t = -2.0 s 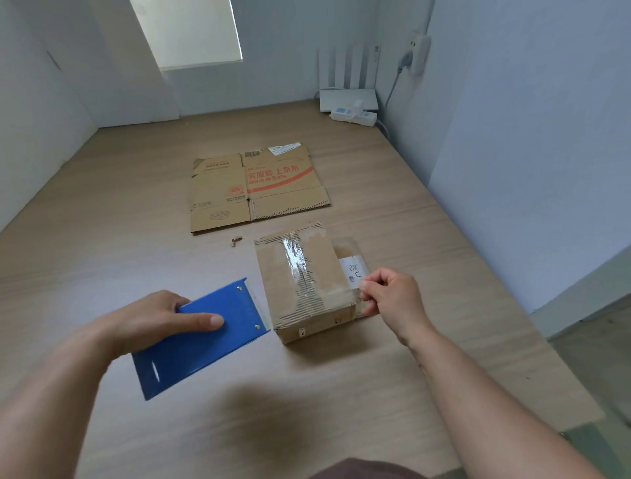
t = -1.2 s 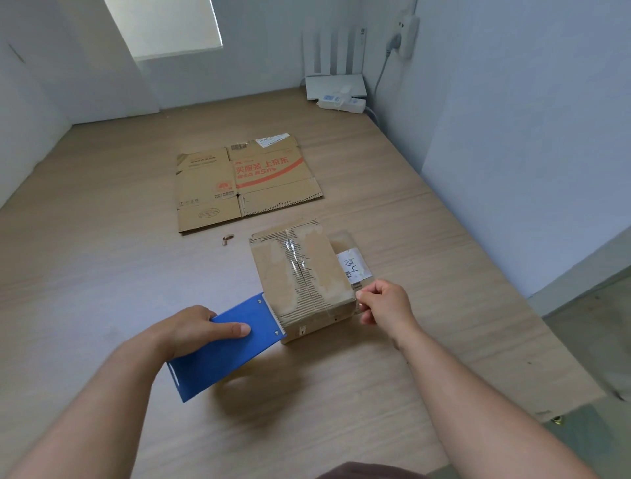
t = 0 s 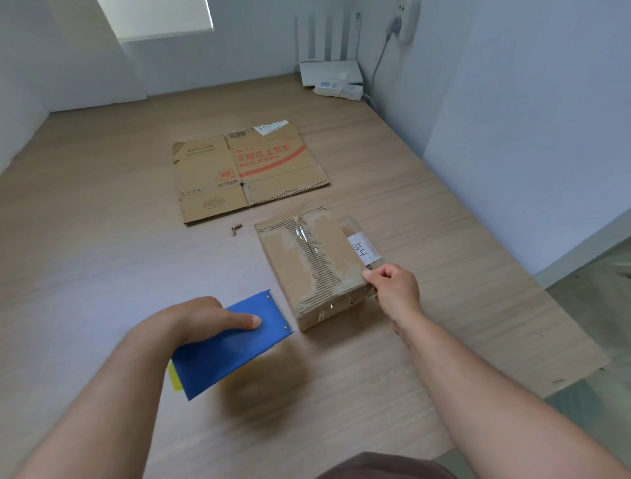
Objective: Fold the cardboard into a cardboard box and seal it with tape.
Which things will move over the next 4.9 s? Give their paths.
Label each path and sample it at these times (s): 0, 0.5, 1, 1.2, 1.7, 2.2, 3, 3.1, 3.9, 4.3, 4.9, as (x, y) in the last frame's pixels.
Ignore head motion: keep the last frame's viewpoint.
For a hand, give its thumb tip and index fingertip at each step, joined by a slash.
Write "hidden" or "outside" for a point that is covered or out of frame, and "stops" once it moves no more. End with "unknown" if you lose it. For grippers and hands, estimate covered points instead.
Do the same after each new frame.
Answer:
blue tape dispenser with tape roll: (229, 346) (197, 336) (190, 333) (194, 337) stops
small cardboard box with handwritten label: (314, 267) (322, 265) (322, 262) (320, 259) (319, 253) (322, 253) (332, 261) (333, 264) (339, 259) (361, 266) (344, 255)
left hand: (260, 318)/(229, 332) (229, 311)/(217, 315) (225, 317)/(199, 301) (305, 286)/(295, 289) (288, 284)/(289, 296) (310, 296)/(280, 279) (295, 310)/(297, 321) (301, 315)/(298, 331) (306, 274)/(283, 266) (326, 257)/(295, 252) (339, 292)/(317, 279)
right hand: (364, 272)/(372, 283) (366, 271)/(370, 283) (361, 270)/(361, 268) (359, 266)/(363, 274) (356, 256)/(371, 272) (357, 278)/(368, 270) (373, 286)/(388, 285) (372, 289)/(390, 287) (345, 276)/(360, 226) (393, 264)/(391, 218) (356, 261)/(369, 223)

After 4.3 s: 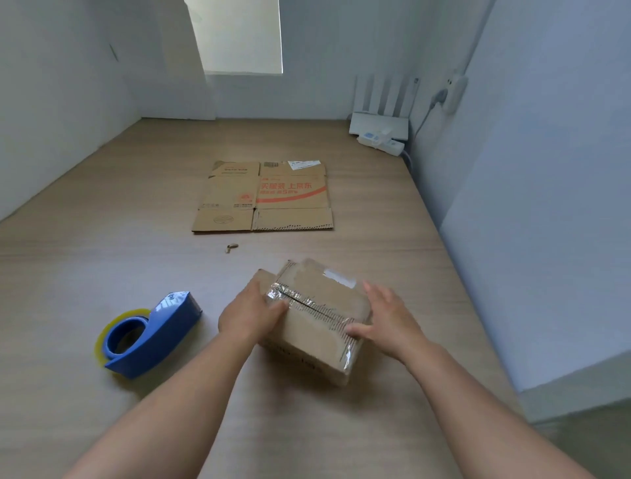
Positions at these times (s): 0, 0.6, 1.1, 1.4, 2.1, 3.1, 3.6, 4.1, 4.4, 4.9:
blue tape dispenser with tape roll: (150, 336) (150, 336) (148, 329) (154, 322) (223, 321) (123, 342) (166, 336) (193, 347) (193, 345) (151, 328)
small cardboard box with handwritten label: (311, 318) (299, 302) (282, 303) (286, 301) (279, 303) (279, 303) (279, 303) (279, 303) (278, 298) (272, 299)
left hand: (285, 298)/(262, 285) (282, 336)/(271, 317) (177, 338)/(141, 335) (170, 331)/(152, 336) (200, 348)/(221, 319) (129, 348)/(130, 346) (201, 321)/(167, 332) (225, 330)/(192, 337) (227, 328)/(194, 333) (167, 321)/(151, 329)
right hand: (347, 326)/(365, 279) (312, 312)/(342, 278) (299, 314)/(328, 277) (299, 314)/(329, 278) (255, 300)/(262, 267) (356, 293)/(355, 303) (355, 310)/(353, 320) (336, 318)/(345, 328) (324, 304)/(332, 319) (324, 306)/(332, 319)

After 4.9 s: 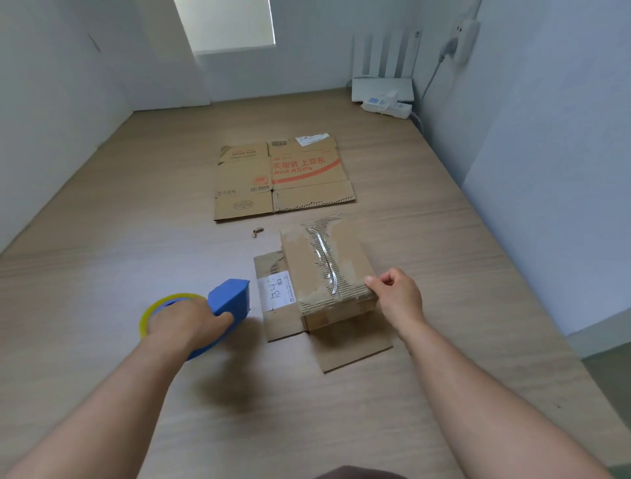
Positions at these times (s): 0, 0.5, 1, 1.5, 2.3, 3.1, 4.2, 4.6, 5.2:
blue tape dispenser with tape roll: (200, 318) (201, 333) stops
small cardboard box with handwritten label: (326, 274) (324, 275) (334, 268) (341, 273) (346, 273) (345, 264) (358, 295) (363, 295) (365, 298)
left hand: (217, 309)/(202, 319) (292, 300)/(283, 288) (298, 293)/(298, 300) (317, 304)/(295, 298) (303, 309)/(305, 307) (302, 239)/(296, 247) (296, 311)/(277, 261) (343, 278)/(325, 293) (298, 306)/(309, 314)
right hand: (367, 276)/(377, 288) (368, 275)/(376, 284) (362, 273)/(376, 287) (366, 289)/(377, 278) (375, 296)/(388, 300) (363, 217)/(356, 247) (396, 273)/(386, 278) (399, 267)/(395, 265) (391, 266)/(402, 289)

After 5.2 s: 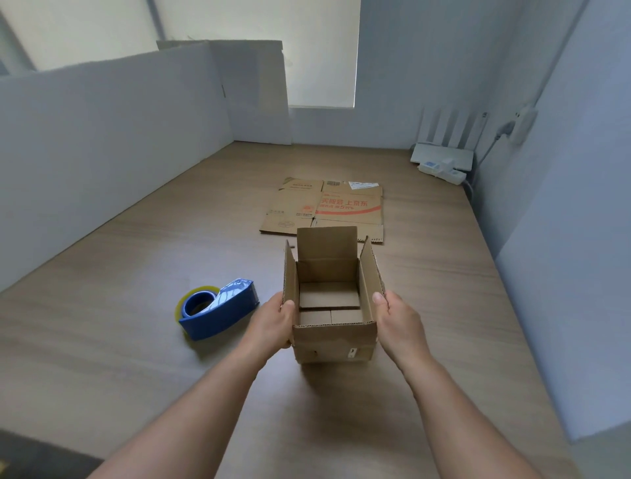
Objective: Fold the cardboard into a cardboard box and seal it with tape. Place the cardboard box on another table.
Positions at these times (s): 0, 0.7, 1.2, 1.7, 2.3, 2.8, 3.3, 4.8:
small cardboard box with handwritten label: (331, 298) (275, 279) (173, 286) outside outside outside outside hidden
left hand: (288, 301)/(296, 312) (237, 292)/(248, 289) (124, 301)/(137, 284) outside outside outside outside (281, 255)/(270, 235)
right hand: (378, 293)/(381, 314) (326, 269)/(325, 278) (224, 268)/(233, 275) (17, 324)/(41, 337) outside outside outside (338, 262)/(338, 247)

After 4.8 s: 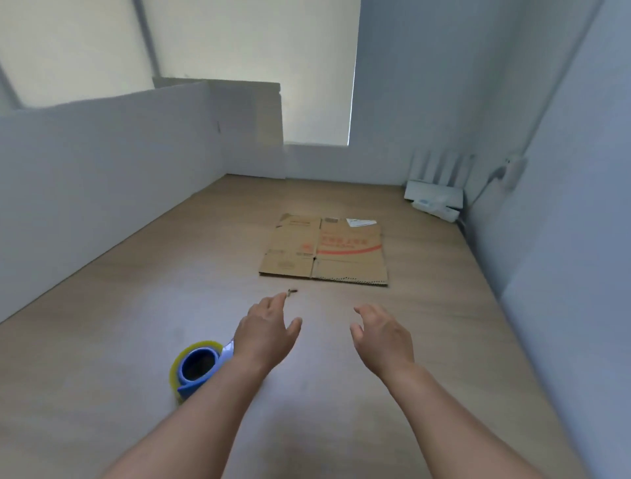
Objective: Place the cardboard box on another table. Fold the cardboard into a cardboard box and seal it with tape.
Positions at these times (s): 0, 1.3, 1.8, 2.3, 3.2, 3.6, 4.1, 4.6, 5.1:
larger cardboard box with red print: (325, 249) (332, 256) (370, 272) (351, 294) (359, 303) (358, 298) (360, 298) (359, 297) (360, 330)
left hand: (297, 311)/(282, 287) (306, 298)/(279, 279) (298, 262)/(294, 277) (275, 244)/(287, 208) (328, 267)/(308, 242) (335, 315)/(335, 307) (326, 301)/(293, 264) (318, 267)/(309, 264) (310, 296)/(311, 294)
right hand: (357, 317)/(354, 299) (367, 290)/(391, 288) (448, 283)/(468, 265) (432, 234)/(436, 244) (399, 294)/(403, 307) (407, 317)/(389, 308) (396, 251)/(421, 222) (402, 286)/(399, 277) (404, 320)/(408, 308)

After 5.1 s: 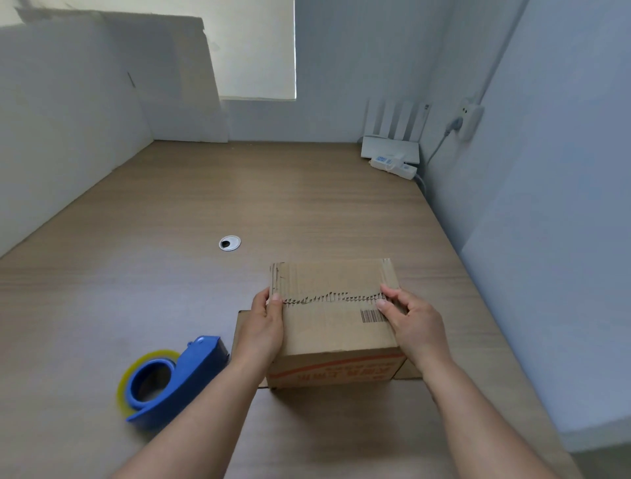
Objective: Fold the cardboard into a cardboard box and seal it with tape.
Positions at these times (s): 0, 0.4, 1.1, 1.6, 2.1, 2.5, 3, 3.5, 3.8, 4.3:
blue tape dispenser with tape roll: (174, 382) (165, 380) (158, 367) (256, 326) (263, 335) (263, 334) (267, 325) (211, 326) (220, 327) (216, 331)
larger cardboard box with red print: (333, 322) (328, 334) (325, 339) (289, 373) (285, 387) (285, 387) (285, 387) (285, 387) (285, 387) (277, 383)
left hand: (273, 289)/(274, 283) (221, 356)/(187, 346) (180, 367)/(159, 368) (263, 348)/(254, 322) (283, 349)/(267, 323) (281, 347)/(267, 321) (292, 339)/(266, 318) (250, 320)/(214, 318) (261, 321)/(225, 319) (259, 324)/(224, 323)
right hand: (378, 301)/(380, 285) (376, 307)/(377, 291) (374, 310)/(375, 294) (336, 324)/(336, 305) (350, 307)/(343, 287) (328, 298)/(330, 287) (347, 295)/(342, 302) (376, 310)/(370, 314) (369, 316)/(366, 320) (353, 299)/(357, 336)

